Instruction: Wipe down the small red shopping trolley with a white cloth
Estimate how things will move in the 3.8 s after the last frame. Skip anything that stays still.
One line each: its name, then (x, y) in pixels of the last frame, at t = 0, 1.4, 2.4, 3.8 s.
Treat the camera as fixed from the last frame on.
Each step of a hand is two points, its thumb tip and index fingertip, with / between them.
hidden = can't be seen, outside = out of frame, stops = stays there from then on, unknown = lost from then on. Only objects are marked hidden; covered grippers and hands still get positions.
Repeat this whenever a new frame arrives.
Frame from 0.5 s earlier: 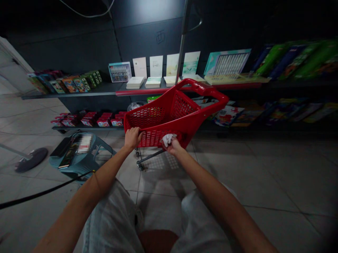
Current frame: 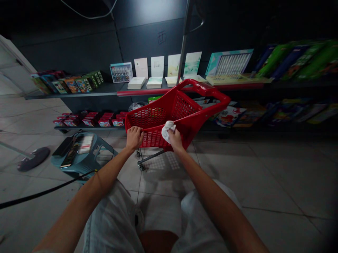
small red shopping trolley: (168, 124) (163, 125) (159, 123) (151, 127)
white cloth: hidden (180, 118) (197, 114) (167, 132)
left hand: (144, 132)/(144, 131) (140, 124)/(141, 129) (143, 129)/(144, 123) (164, 146)/(157, 130)

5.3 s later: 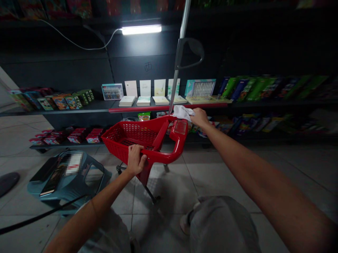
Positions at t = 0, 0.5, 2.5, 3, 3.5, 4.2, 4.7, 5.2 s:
white cloth: hidden (177, 119) hidden hidden (160, 152) (170, 134) (167, 127) (171, 125)
left hand: (145, 155)/(145, 151) (145, 153)/(144, 148) (152, 145)/(151, 144) (152, 143)/(151, 142) (151, 142)/(150, 140) (146, 137)/(145, 143) (143, 138)/(141, 144) (137, 140)/(135, 146)

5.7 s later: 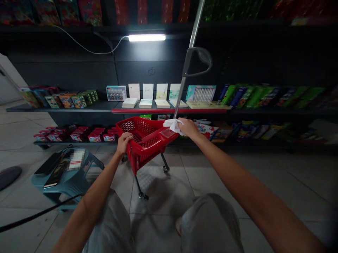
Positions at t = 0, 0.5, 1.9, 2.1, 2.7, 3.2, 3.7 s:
white cloth: (173, 126) (166, 131) (196, 105) (183, 104) (152, 133) (144, 137) (148, 143)
left hand: (130, 137)/(131, 140) (165, 143)/(158, 136) (134, 138)/(134, 135) (130, 137)/(132, 134) (114, 129)/(121, 128) (130, 141)/(131, 146) (117, 139)/(120, 141)
right hand: (178, 123)/(176, 125) (172, 127)/(171, 128) (199, 112)/(205, 104) (182, 107)/(186, 97) (156, 141)/(155, 132) (147, 144)/(145, 136) (156, 144)/(150, 138)

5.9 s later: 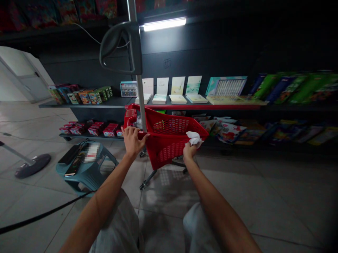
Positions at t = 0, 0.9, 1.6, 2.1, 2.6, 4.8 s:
white cloth: (194, 139) (155, 149) (156, 152) (191, 139) (185, 138) hidden
left hand: (147, 134)/(142, 132) (149, 131)/(145, 130) (146, 130)/(143, 127) (146, 131)/(143, 128) (147, 131)/(143, 128) (154, 142)/(146, 135)
right hand: (189, 143)/(190, 141) (160, 155)/(153, 145) (161, 156)/(154, 150) (189, 142)/(189, 138) (183, 138)/(181, 138) unknown

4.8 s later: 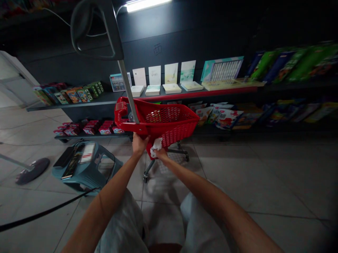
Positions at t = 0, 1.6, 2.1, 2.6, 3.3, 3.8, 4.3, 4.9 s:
small red shopping trolley: (158, 125) (156, 127) (157, 127) (157, 128) (153, 130) (152, 131) stops
white cloth: hidden (163, 145) (159, 152) (175, 128) (179, 132) (194, 132) (193, 134) (191, 136)
left hand: (150, 136)/(140, 130) (142, 137)/(135, 133) (145, 138)/(138, 135) (143, 139)/(137, 135) (141, 140)/(137, 137) (139, 140)/(136, 138) (137, 140)/(134, 137) (136, 139)/(134, 136)

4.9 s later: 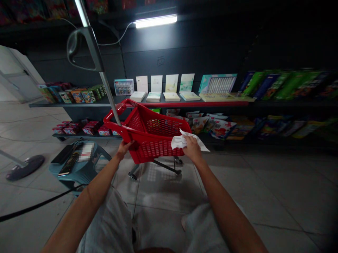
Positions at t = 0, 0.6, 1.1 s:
white cloth: (186, 141) (183, 142) (171, 140)
left hand: (135, 140)/(133, 138) (137, 141)/(124, 135) (153, 147)/(153, 131)
right hand: (186, 146)/(182, 137) (181, 145)/(177, 138) (169, 143)/(165, 137)

